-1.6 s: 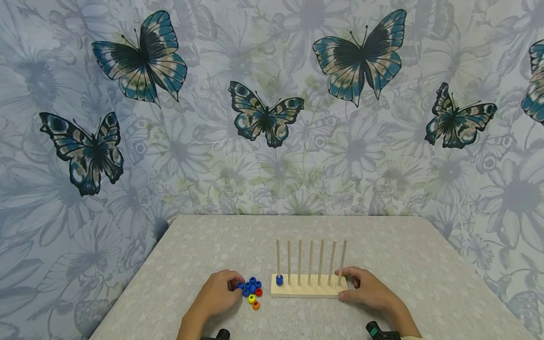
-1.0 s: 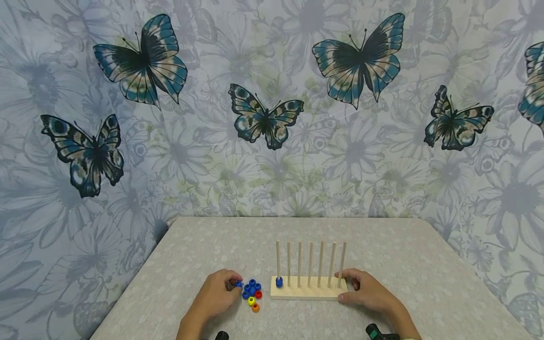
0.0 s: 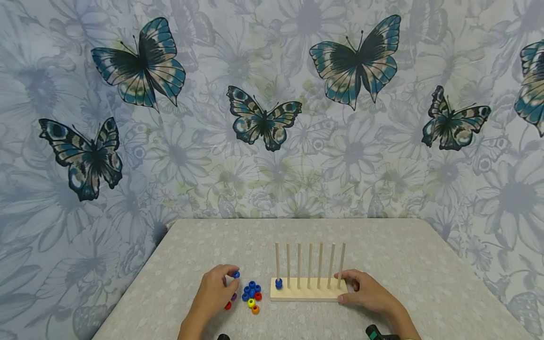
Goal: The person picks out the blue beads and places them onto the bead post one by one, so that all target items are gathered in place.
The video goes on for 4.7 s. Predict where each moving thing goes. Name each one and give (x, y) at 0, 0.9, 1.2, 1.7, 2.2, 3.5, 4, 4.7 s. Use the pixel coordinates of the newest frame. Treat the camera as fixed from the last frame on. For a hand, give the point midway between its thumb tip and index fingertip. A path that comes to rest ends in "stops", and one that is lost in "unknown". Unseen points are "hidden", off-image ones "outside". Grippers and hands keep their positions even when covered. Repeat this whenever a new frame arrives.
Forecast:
blue bead: (236, 275) (237, 263) (238, 259) (242, 250) (251, 239) (269, 234) (273, 237) (276, 240)
left hand: (232, 274) (233, 263) (235, 258) (239, 251) (248, 241) (265, 236) (269, 239) (272, 241)

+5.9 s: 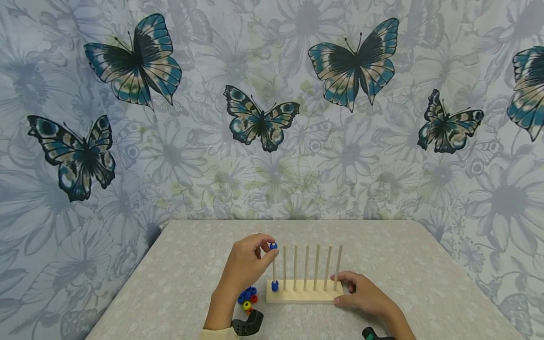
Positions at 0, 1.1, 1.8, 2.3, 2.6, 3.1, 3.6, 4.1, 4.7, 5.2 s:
blue bead: (273, 246) (274, 280) stops
left hand: (270, 247) (269, 247) (268, 244) (266, 242) (266, 241) (266, 241) (257, 244) (248, 250) (234, 256) (235, 264)

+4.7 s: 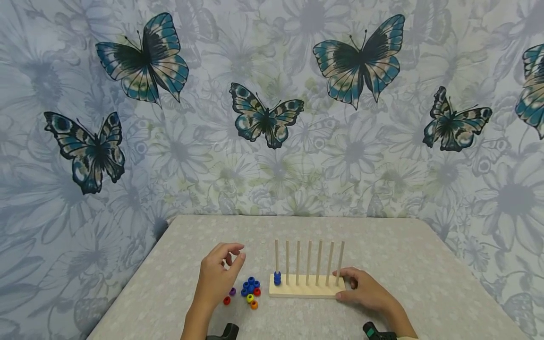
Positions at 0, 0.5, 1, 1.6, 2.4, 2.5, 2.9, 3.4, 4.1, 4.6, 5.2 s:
left hand: (238, 250) (239, 259) (240, 266) (237, 276) (238, 288) (238, 289) (238, 292) stops

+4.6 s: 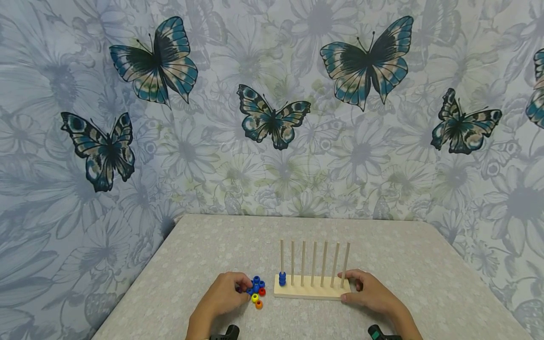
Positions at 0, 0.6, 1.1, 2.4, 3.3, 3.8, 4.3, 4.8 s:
blue bead: (250, 293) (250, 292) (250, 291) (251, 290) (247, 275) (245, 266) (250, 259) (256, 254)
left hand: (244, 293) (244, 294) (243, 294) (244, 293) (242, 276) (240, 267) (245, 260) (251, 255)

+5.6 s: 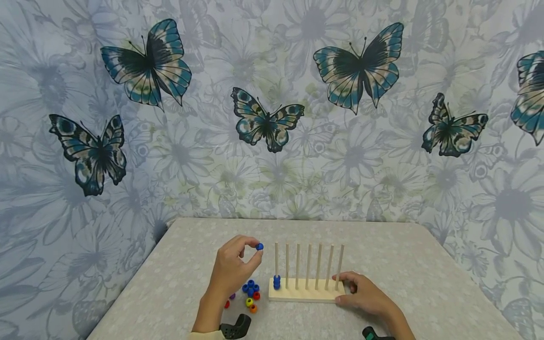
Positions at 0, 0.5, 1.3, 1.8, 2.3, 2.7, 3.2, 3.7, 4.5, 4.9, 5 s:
blue bead: (259, 246) (267, 243) (273, 240) (274, 239) (277, 241) (276, 242) (276, 244) (276, 244) (277, 274) stops
left hand: (254, 248) (262, 244) (267, 241) (268, 240) (271, 242) (271, 243) (271, 245) (271, 245) (266, 242) (261, 240) (260, 240)

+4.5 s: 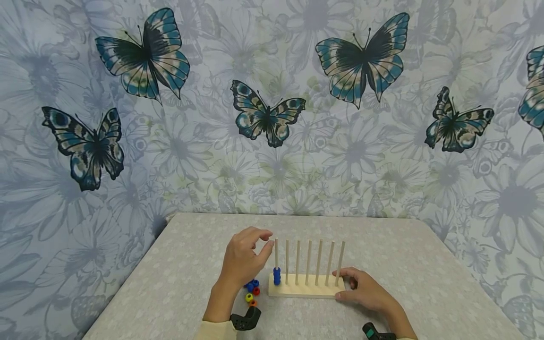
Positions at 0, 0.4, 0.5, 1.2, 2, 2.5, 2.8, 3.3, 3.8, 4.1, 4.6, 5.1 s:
left hand: (266, 239) (261, 237) (260, 237) (252, 248) (241, 259) (240, 268) (242, 275) (243, 283) stops

